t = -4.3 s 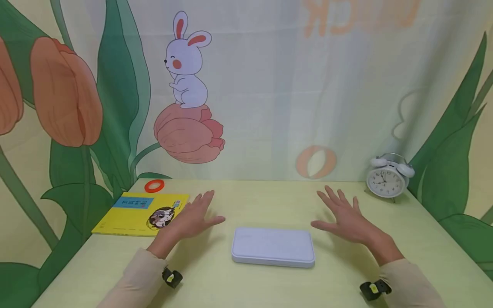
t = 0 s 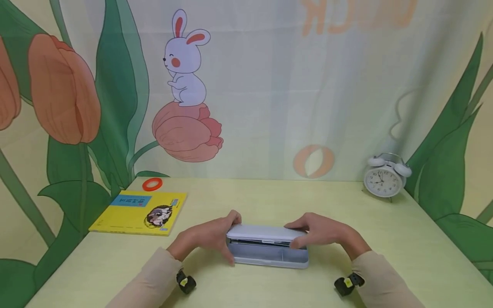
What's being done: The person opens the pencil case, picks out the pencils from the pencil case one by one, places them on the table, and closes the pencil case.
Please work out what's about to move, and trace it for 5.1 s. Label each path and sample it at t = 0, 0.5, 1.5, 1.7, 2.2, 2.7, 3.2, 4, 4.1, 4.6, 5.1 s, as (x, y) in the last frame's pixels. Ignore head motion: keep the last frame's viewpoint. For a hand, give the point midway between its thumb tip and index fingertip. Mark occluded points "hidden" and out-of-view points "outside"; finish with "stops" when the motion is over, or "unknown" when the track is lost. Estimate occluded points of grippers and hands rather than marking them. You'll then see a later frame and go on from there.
pale blue plastic pencil case: (268, 245) (268, 242) (269, 235) (269, 234) stops
left hand: (240, 235) (240, 224) (239, 224) (238, 223) (234, 218) (235, 220) (235, 221) (237, 231) (237, 231) (236, 227) (236, 227)
right hand: (283, 229) (287, 219) (296, 206) (296, 207) (295, 216) (295, 227) (294, 230) (295, 232) (295, 232) (291, 228) (283, 226)

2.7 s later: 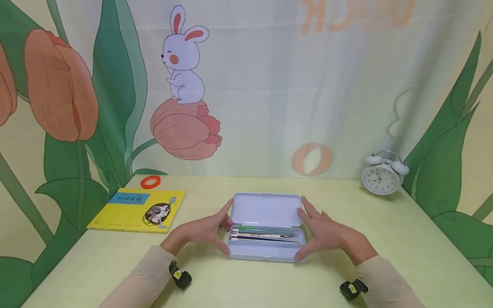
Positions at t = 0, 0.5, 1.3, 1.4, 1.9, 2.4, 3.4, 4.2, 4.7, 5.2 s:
teal pencil with eraser: hidden hidden hidden hidden hidden hidden hidden (266, 227) (288, 224) (309, 223)
left hand: (233, 217) (234, 219) (236, 228) (236, 229) (234, 224) stops
right hand: (293, 225) (292, 227) (293, 230) (293, 229) (289, 225) (282, 224) (278, 223) (278, 222) (297, 218) (317, 217)

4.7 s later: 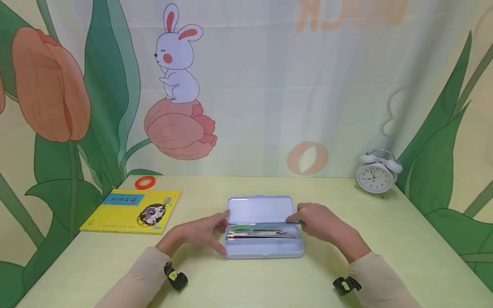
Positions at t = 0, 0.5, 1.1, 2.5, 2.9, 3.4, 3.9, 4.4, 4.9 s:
teal pencil with eraser: (283, 223) (304, 222) (333, 227) (334, 234) (336, 232) stops
right hand: (293, 217) (313, 215) (340, 221) (335, 228) (338, 227) (339, 227) (339, 227) (319, 214) (274, 222)

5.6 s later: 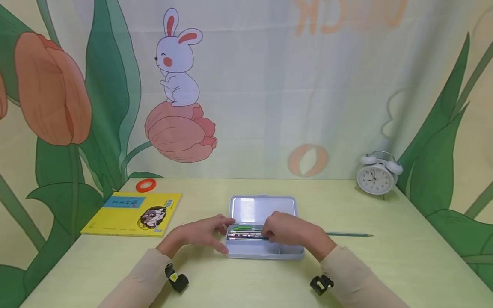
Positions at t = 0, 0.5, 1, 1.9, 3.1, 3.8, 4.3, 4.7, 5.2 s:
teal pencil with eraser: hidden (260, 237) (260, 237) (294, 229) (339, 249) (337, 239) stops
right hand: (267, 234) (264, 233) (265, 232) (299, 226) (338, 242) (338, 233) stops

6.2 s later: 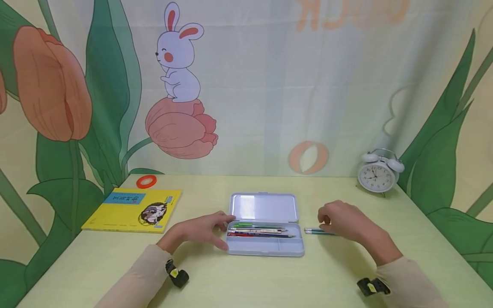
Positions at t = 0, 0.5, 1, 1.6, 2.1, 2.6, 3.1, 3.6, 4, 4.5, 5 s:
dark navy pencil: (264, 234) (264, 234) (264, 234) (264, 234) (264, 234) (263, 229) (263, 229) (263, 231) (267, 229) (275, 226) (294, 229)
right hand: (316, 222) (289, 222) (274, 226) (269, 226) (271, 226) (269, 225) (270, 224) (273, 223) (276, 222) (285, 220) (302, 222)

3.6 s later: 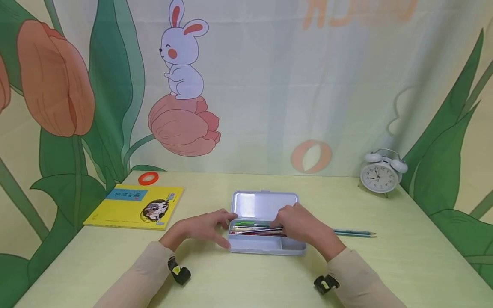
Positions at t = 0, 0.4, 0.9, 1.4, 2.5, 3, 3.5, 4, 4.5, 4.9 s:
dark navy pencil: (265, 229) (269, 228) (277, 225) (296, 228) (338, 239) (342, 241) (343, 239) stops
right hand: (275, 222) (278, 221) (287, 219) (304, 221) (339, 234) (346, 236) (346, 236) (348, 234) stops

